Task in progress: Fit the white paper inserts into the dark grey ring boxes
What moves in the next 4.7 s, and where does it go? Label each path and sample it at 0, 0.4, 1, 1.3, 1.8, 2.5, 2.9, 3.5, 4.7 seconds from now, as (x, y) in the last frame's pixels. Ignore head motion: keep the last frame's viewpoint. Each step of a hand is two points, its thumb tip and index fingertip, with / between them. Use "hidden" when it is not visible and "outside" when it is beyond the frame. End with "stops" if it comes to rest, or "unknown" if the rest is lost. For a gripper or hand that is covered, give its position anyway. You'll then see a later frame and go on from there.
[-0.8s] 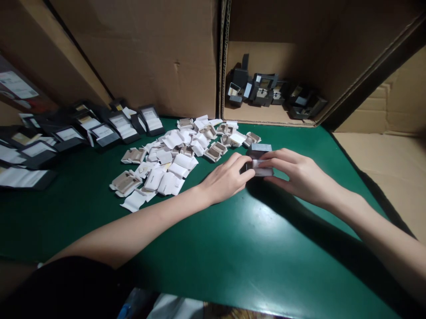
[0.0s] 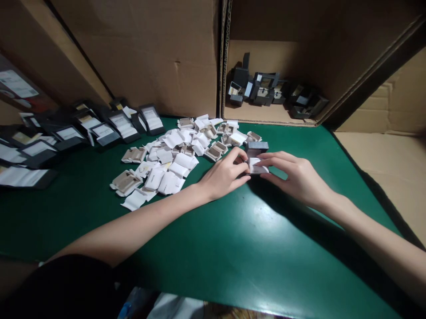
white slotted paper insert: (259, 166) (261, 167) (276, 185) (276, 185) (276, 185) (276, 185) (276, 185) (276, 185) hidden
left hand: (248, 176)/(247, 175) (247, 173)/(244, 174) (248, 175)/(248, 174) (252, 180)/(251, 178) (253, 183)/(253, 180) (253, 181)/(251, 180) stops
right hand: (265, 173)/(258, 168) (267, 177)/(262, 169) (275, 165)/(273, 165) (267, 164)/(265, 166) (258, 168)/(262, 168) (261, 167)/(261, 167) (265, 163)/(265, 167) (266, 161)/(267, 164) (265, 168)/(261, 166)

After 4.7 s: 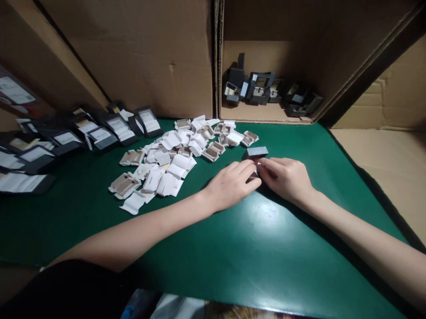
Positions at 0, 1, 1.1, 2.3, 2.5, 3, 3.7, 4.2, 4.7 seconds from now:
dark grey ring box: (256, 159) (247, 156) (248, 156) (255, 157) (257, 157) (260, 157) (260, 154) (261, 161) (262, 160)
white slotted paper insert: hidden (270, 175) (270, 176) (270, 166) (265, 167) (259, 169) (249, 167) stops
left hand: (251, 179)/(249, 182) (242, 175)/(245, 176) (243, 176)/(245, 176) (250, 178)/(248, 178) (251, 179)/(248, 180) (246, 178)/(247, 180) (241, 168)/(246, 163) (250, 173)/(248, 165) (251, 173)/(250, 167)
right hand: (262, 167)/(258, 165) (272, 184)/(264, 170) (270, 183)/(263, 171) (275, 173)/(268, 160) (268, 174)/(263, 162) (260, 177)/(253, 165) (269, 171)/(256, 172) (259, 174)/(253, 170) (260, 174)/(254, 170)

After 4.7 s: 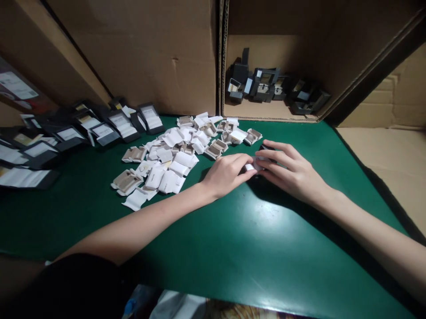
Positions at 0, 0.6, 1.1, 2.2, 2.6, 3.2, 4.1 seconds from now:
white slotted paper insert: (253, 167) (254, 167) (254, 165) (256, 168) (256, 168) (259, 166) (263, 164)
left hand: (254, 171)/(253, 166) (255, 173)/(253, 168) (257, 172)/(252, 170) (254, 173)/(251, 173) (253, 171)/(252, 171) (254, 177)/(250, 177) (262, 185)/(264, 182)
right hand: (264, 173)/(257, 168) (264, 172)/(261, 171) (265, 173)/(262, 175) (266, 173)/(263, 175) (265, 174)/(262, 175) (264, 174)/(262, 176) (264, 163)/(262, 162)

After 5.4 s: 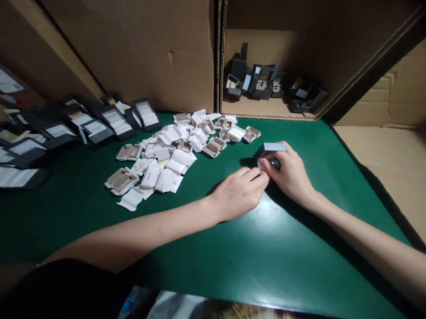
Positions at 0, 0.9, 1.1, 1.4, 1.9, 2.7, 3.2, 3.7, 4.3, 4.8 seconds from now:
dark grey ring box: (270, 155) (252, 151) (252, 150) (252, 149) (254, 151) (255, 152) (253, 152) stops
white slotted paper insert: (262, 165) (250, 158) (250, 157) (251, 158) (252, 161) (251, 161) (250, 162) (252, 162) (253, 159) (251, 162)
left hand: (263, 190)/(265, 183) (255, 185)/(260, 175) (253, 185)/(260, 173) (250, 184)/(259, 175) (249, 182)/(255, 176) (250, 184)/(251, 179) (252, 182)/(249, 178) (249, 179)/(258, 171) (250, 180)/(258, 164) (249, 182)/(253, 169)
right hand: (262, 159)/(264, 164) (268, 167)/(255, 162) (269, 166)/(252, 160) (269, 167)/(252, 160) (267, 168)/(253, 160) (267, 168)/(254, 156) (264, 171)/(251, 161) (270, 165)/(256, 158) (270, 165)/(256, 154) (267, 167)/(252, 155)

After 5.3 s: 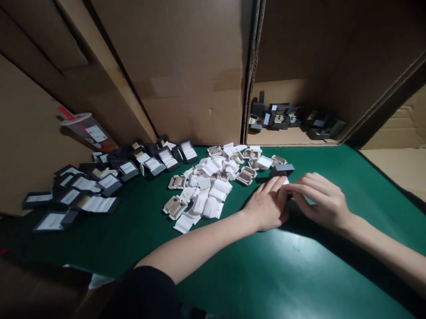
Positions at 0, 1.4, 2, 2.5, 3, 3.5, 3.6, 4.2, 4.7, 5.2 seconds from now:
dark grey ring box: (282, 175) (284, 179) (310, 208) (313, 213) (325, 227) (327, 232) (327, 232) (329, 237) (326, 242) (323, 234)
white slotted paper insert: (284, 184) (285, 185) (305, 218) (308, 223) (315, 236) (317, 241) (317, 241) (320, 248) (322, 253) (319, 246)
white paper insert with brown underside: (279, 160) (279, 160) (291, 166) (315, 183) stops
white paper insert: (264, 163) (264, 163) (264, 163) (279, 173) (286, 169) (292, 166) stops
left hand: (288, 210)/(289, 185) (286, 207)/(290, 195) (299, 229)/(309, 225) (307, 236)/(311, 232) (315, 252)/(317, 245) (317, 257)/(318, 249) (317, 258)/(317, 250) (322, 265)/(321, 255) (331, 275)/(329, 261) (328, 267)/(326, 253)
right hand: (294, 191)/(284, 190) (265, 155)/(261, 153) (276, 164)/(269, 158) (266, 165)/(255, 166) (261, 168)/(242, 172) (251, 171)/(245, 177) (249, 178)/(238, 184) (238, 196)/(231, 192) (214, 202)/(201, 185) (243, 187)/(235, 183)

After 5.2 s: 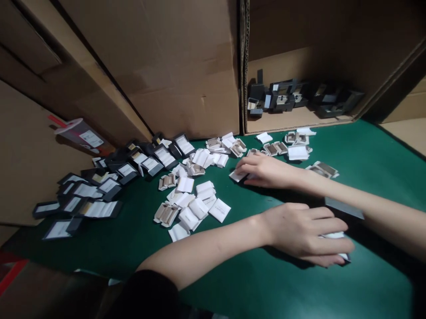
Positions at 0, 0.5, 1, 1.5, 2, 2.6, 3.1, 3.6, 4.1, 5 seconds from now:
dark grey ring box: (339, 226) (293, 194) (264, 180) (263, 180) (265, 181) (269, 185) (265, 182) stops
white slotted paper insert: (335, 239) (295, 200) (264, 183) (264, 183) (266, 184) (271, 189) (269, 185) (267, 182) stops
white folded paper liner: (238, 175) (258, 142) (267, 157) (261, 162) (260, 159) (256, 160) (263, 158) (264, 170) stops
left hand: (347, 264)/(343, 246) (298, 218)/(302, 203) (266, 194)/(271, 182) (267, 195)/(272, 183) (270, 196)/(274, 184) (270, 201)/(280, 190) (273, 196)/(286, 188) (277, 187)/(253, 154) (275, 186)/(254, 155) (275, 186)/(257, 157)
right hand: (245, 180)/(236, 176) (259, 143)/(260, 148) (264, 162)/(260, 160) (273, 168)/(254, 158) (257, 154)/(265, 160) (257, 157)/(256, 155) (267, 157)/(261, 142) (263, 169)/(261, 168) stops

